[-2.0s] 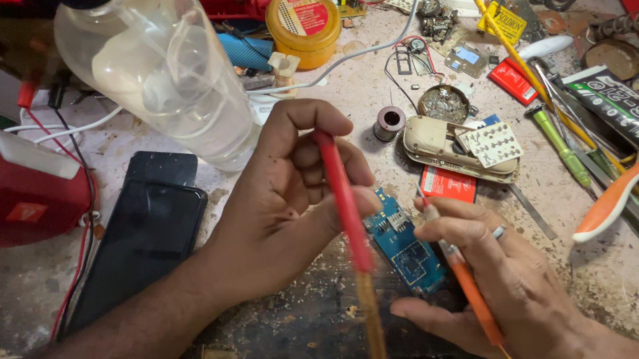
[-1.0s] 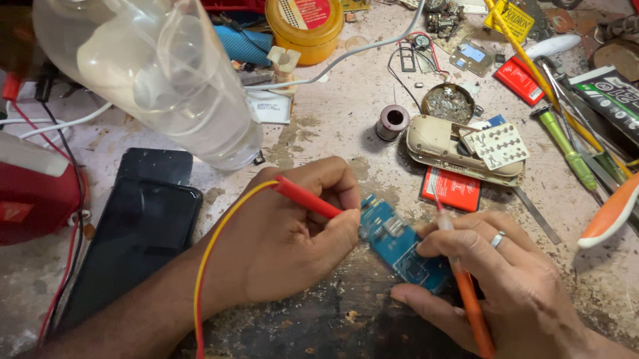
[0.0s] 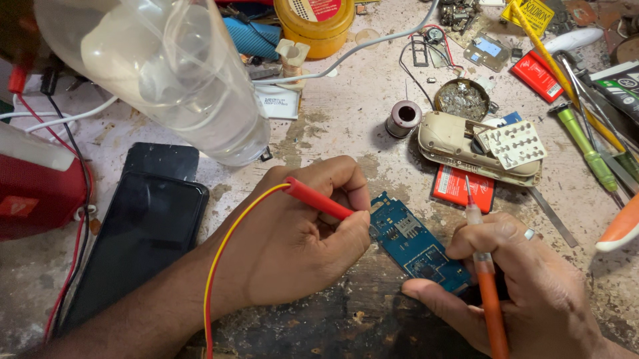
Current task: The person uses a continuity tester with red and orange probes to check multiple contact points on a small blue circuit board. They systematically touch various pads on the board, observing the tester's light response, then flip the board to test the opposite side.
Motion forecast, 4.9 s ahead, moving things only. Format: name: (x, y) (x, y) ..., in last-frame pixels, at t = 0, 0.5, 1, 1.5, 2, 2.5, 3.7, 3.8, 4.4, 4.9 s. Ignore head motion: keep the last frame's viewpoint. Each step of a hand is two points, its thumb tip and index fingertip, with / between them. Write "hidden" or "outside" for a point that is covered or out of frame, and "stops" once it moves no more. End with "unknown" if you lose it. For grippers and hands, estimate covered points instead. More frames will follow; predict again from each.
red test probe: (323, 202) (326, 205) (330, 210) (328, 215) (328, 215) (327, 202) stops
orange test probe with indicator light: (487, 284) (486, 287) (481, 286) (487, 295) (485, 295) (471, 284) (492, 275) (483, 280) (562, 286) (544, 274)
small blue circuit board: (417, 245) (417, 245) (412, 254) (412, 258) (411, 258) (409, 249) (421, 232) (418, 236) stops
left hand: (364, 227)/(353, 214) (365, 231)/(353, 218) (369, 231)/(360, 218) (370, 234)/(360, 219) (369, 232)/(360, 218) (374, 210)/(357, 207) (387, 201)/(372, 193) (384, 206)/(370, 197) (372, 217)/(356, 210) (371, 219)/(357, 209)
right hand: (418, 288)/(458, 249) (415, 283)/(454, 247) (415, 317)/(449, 259) (440, 315)/(464, 285) (475, 274)/(467, 267) (411, 317)/(447, 258) (443, 289)/(450, 247) (429, 295)/(445, 248) (505, 252)/(477, 224) (487, 263)/(475, 248)

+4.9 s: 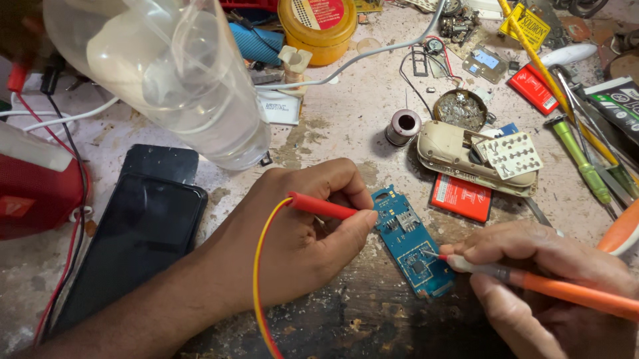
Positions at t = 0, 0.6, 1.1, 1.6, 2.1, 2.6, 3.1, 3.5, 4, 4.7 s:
orange test probe with indicator light: (539, 283) (546, 278) (546, 270) (545, 267) (550, 273) (545, 312) (537, 301) (534, 299) (533, 300) (534, 256)
right hand: (482, 272)/(471, 257) (482, 271)/(480, 258) (482, 264)/(477, 252) (484, 267)/(478, 249) (489, 263)/(493, 250) (478, 288)/(486, 281) (473, 284)/(481, 275) (471, 284)/(484, 278) (471, 290)/(486, 272) (475, 260)/(472, 247)

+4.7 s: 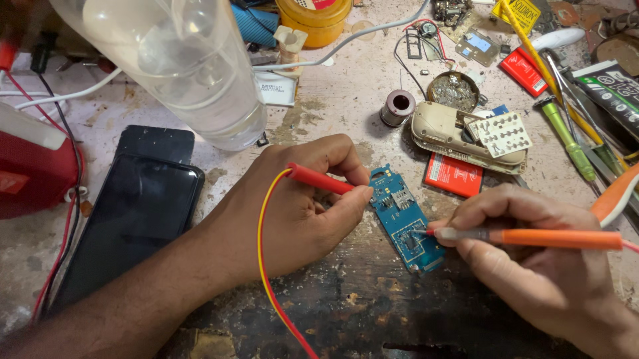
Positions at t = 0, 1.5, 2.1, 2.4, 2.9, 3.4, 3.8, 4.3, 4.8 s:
orange test probe with indicator light: (522, 236) (514, 226) (532, 235) (522, 248) (512, 249) (508, 250) (509, 249) (531, 242) (517, 249)
right hand: (467, 242)/(464, 229) (465, 238)/(462, 220) (478, 243)/(466, 223) (483, 260)/(459, 237) (473, 258)/(451, 242) (471, 258)/(451, 242) (471, 258)/(454, 240) (487, 252)/(468, 244) (478, 259)/(459, 251)

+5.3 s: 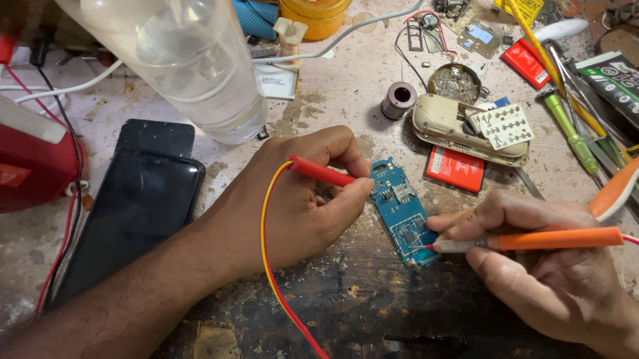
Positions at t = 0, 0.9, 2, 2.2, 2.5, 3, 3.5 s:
right hand: (481, 249)/(461, 243) (479, 251)/(458, 245) (479, 250)/(474, 242) (478, 251)/(477, 242) (481, 249)/(465, 242) (478, 247)/(460, 240) (487, 251)/(468, 247)

